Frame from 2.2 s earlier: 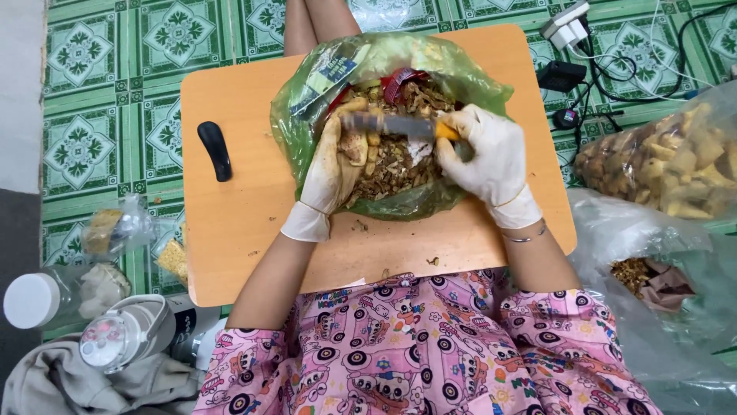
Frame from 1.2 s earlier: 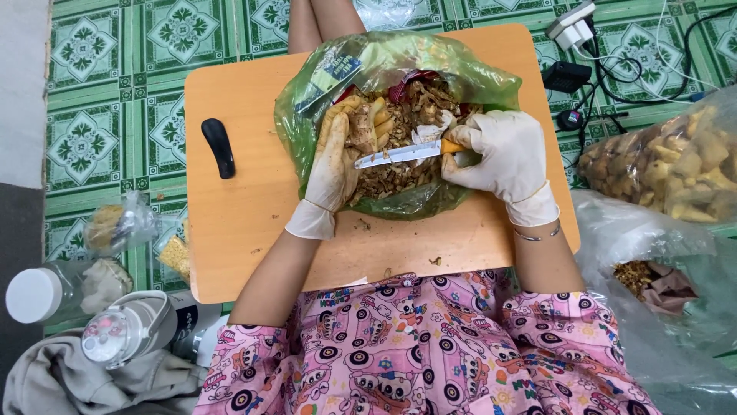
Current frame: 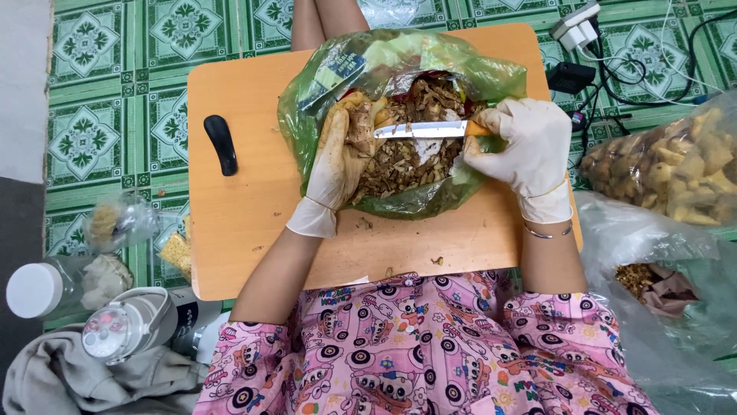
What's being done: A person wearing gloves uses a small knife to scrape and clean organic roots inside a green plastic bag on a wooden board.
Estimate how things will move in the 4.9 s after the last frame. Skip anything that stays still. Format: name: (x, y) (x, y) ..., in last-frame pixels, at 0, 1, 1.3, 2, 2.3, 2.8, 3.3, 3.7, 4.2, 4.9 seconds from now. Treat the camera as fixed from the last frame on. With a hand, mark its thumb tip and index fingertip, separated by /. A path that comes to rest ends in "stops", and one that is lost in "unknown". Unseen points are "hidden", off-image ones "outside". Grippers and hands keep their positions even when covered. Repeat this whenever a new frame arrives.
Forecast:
small knife with orange handle: (442, 129) (441, 125) (439, 127) (435, 128) (429, 126) (429, 141) (426, 150) stops
left hand: (341, 112)/(357, 95) (342, 115)/(359, 97) (341, 115)/(358, 99) (350, 117)/(359, 99) (383, 135)/(362, 101) (381, 143)/(361, 112) (384, 142)/(367, 118) (384, 139)/(365, 118) (379, 144)/(362, 121) (386, 148)/(365, 115)
right hand: (463, 135)/(482, 127) (464, 133)/(478, 122) (462, 136)/(479, 125) (451, 137)/(471, 128) (451, 136)/(464, 126) (458, 154)/(466, 142) (446, 168)/(452, 157) (442, 168)/(451, 158) (445, 168)/(452, 158) (443, 170)/(454, 165)

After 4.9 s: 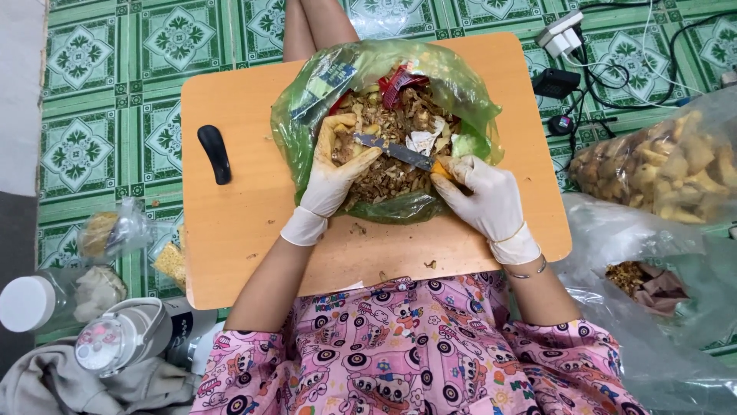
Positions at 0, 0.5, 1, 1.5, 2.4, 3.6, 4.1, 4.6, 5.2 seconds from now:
small knife with orange handle: (416, 158) (415, 157) (419, 159) (441, 149) (433, 160) (427, 164) stops
partly peeled ginger root: (347, 146) (346, 147) (346, 148) (349, 145) (363, 141) (359, 142) stops
left hand: (377, 155)/(356, 124) (378, 156)/(356, 130) (379, 157)/(361, 131) (376, 154)/(355, 114) (383, 170)/(370, 108) (381, 175)/(367, 108) (369, 173)/(369, 110) (374, 172)/(363, 112) (375, 170)/(364, 113)
right hand: (433, 176)/(443, 170) (435, 177)/(439, 164) (438, 174)/(439, 163) (449, 163)/(451, 161) (452, 168)/(459, 162) (448, 173)/(457, 169) (449, 176)/(457, 172) (446, 176)/(455, 172) (443, 176)/(454, 173)

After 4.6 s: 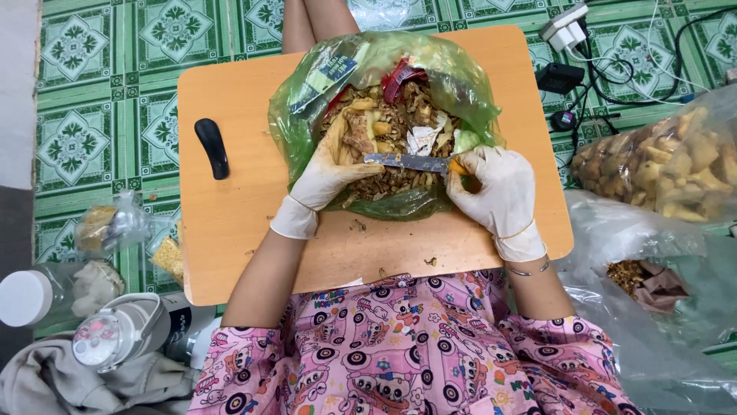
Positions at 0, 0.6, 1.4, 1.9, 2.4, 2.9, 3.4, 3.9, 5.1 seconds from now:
left hand: (375, 168)/(364, 106) (377, 166)/(365, 107) (388, 171)/(367, 102) (385, 167)/(366, 105) (388, 168)/(371, 102) (388, 176)/(371, 113) (387, 172)/(370, 113) (384, 160)/(366, 105) (387, 177)/(369, 110)

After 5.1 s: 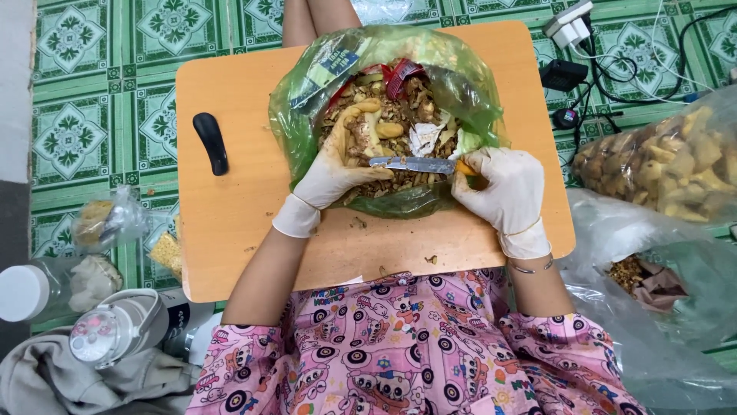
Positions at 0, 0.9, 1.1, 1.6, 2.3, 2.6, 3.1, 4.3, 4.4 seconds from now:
left hand: (391, 175)/(374, 107) (394, 169)/(378, 117) (395, 165)/(376, 115) (395, 177)/(378, 117) (392, 161)/(377, 113) (390, 170)/(376, 110) (388, 168)/(375, 120) (387, 162)/(377, 122) (384, 156)/(374, 122)

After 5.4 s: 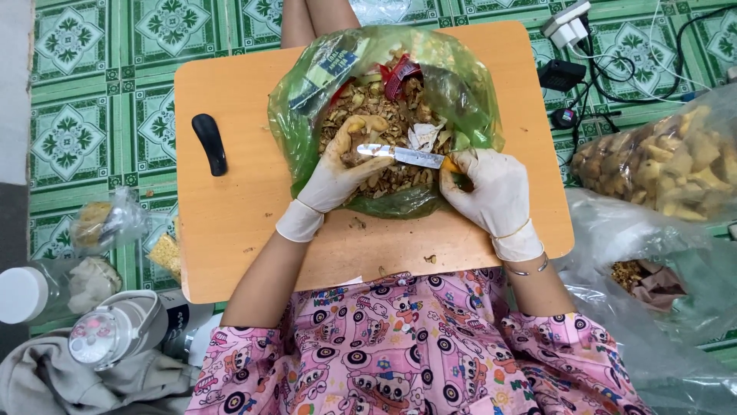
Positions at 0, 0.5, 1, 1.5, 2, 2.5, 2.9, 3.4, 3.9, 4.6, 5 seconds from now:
left hand: (383, 163)/(370, 125) (385, 161)/(369, 125) (384, 153)/(377, 126) (385, 155)/(383, 133) (389, 160)/(382, 131) (382, 152)/(371, 119) (383, 154)/(374, 129) (385, 154)/(371, 130) (384, 159)/(385, 130) (380, 154)/(372, 124) (385, 153)/(376, 126)

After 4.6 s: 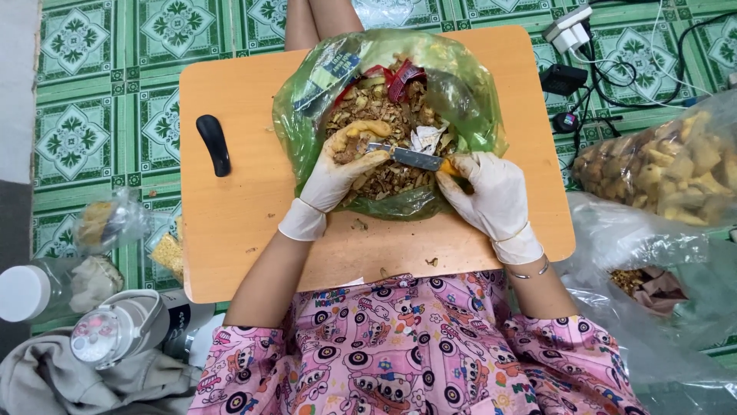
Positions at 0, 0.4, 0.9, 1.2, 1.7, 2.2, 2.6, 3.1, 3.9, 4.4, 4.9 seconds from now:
small knife with orange handle: (424, 160) (421, 158) (419, 155) (420, 155) (435, 145) (424, 166) stops
partly peeled ginger root: (357, 148) (355, 147) (355, 148) (356, 146) (363, 138) (366, 134) (366, 137) (364, 137) (363, 138) (366, 140) (369, 143)
left hand: (382, 154)/(374, 125) (387, 154)/(378, 127) (384, 149)/(380, 125) (385, 161)/(377, 118) (388, 175)/(366, 98) (380, 173)/(362, 105) (379, 174)/(360, 111) (382, 167)/(368, 115) (380, 163)/(368, 120) (388, 166)/(376, 120) (384, 161)/(385, 119)

